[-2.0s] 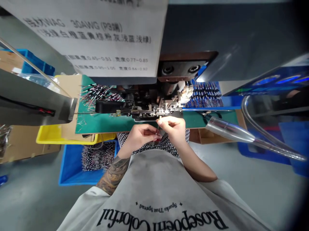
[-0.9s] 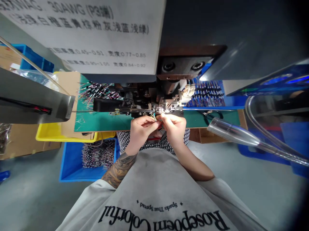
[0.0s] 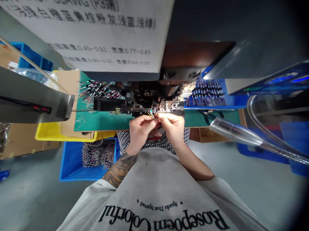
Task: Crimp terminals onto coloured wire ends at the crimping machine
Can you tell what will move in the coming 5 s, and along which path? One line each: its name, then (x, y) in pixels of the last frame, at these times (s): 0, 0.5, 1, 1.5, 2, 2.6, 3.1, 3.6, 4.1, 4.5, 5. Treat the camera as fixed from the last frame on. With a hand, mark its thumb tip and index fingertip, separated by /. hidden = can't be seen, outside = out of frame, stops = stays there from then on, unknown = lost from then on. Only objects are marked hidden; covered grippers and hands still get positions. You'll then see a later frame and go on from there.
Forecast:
right hand: (159, 114)/(154, 118) (162, 111)/(161, 122) (161, 113)/(159, 123) (162, 111)/(157, 117) (162, 114)/(158, 119) (160, 115)/(156, 120) (162, 111)/(158, 118) (162, 113)/(159, 121) (159, 115)/(155, 118) (163, 112)/(159, 119) (160, 116)/(156, 118)

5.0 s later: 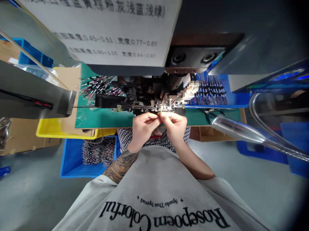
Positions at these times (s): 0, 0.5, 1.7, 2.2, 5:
left hand: (163, 118)/(160, 120) (162, 118)/(159, 120) (162, 117)/(160, 119) (166, 119)/(161, 120) (115, 125)/(116, 121)
right hand: (161, 113)/(158, 116) (164, 110)/(162, 118) (161, 111)/(158, 117) (162, 109)/(158, 115) (211, 111)/(208, 113)

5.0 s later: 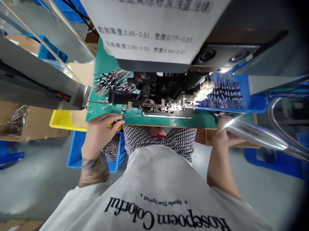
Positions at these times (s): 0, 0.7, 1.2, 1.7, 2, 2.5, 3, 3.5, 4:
short cable with multicoloured wire ends: (113, 124) (167, 131) (168, 119) (167, 116) (167, 117) stops
left hand: (124, 121)/(125, 118) (170, 130)/(170, 130) (171, 117)/(169, 117) (168, 116)/(166, 117) (170, 117)/(168, 118) stops
right hand: (222, 115)/(219, 116) (171, 117)/(169, 120) (173, 112)/(169, 116) (173, 109)/(167, 115) (170, 113)/(165, 116) (174, 111)/(171, 120) (171, 111)/(167, 118) (173, 109)/(172, 121) (173, 112)/(169, 118)

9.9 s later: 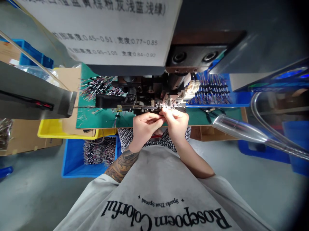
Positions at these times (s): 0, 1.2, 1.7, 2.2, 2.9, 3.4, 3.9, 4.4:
short cable with multicoloured wire ends: (117, 117) (117, 113) (115, 114) (151, 128) (160, 120) (160, 117) stops
left hand: (166, 119)/(162, 119) (121, 112)/(116, 110) (117, 114)/(113, 116) (151, 134)/(150, 132) (164, 121)/(163, 123) (163, 119)/(160, 120) stops
right hand: (163, 108)/(159, 114) (243, 93)/(247, 91) unknown

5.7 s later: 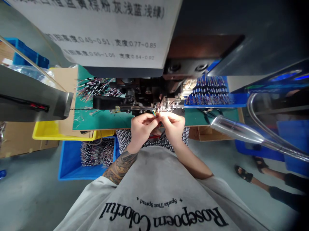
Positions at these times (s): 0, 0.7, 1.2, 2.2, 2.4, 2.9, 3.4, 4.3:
right hand: (160, 113)/(156, 116) (163, 111)/(161, 120) (163, 112)/(157, 118) (164, 110)/(161, 120) (160, 113)/(157, 118) (163, 111)/(162, 120) (163, 111)/(161, 122) (163, 111)/(160, 119)

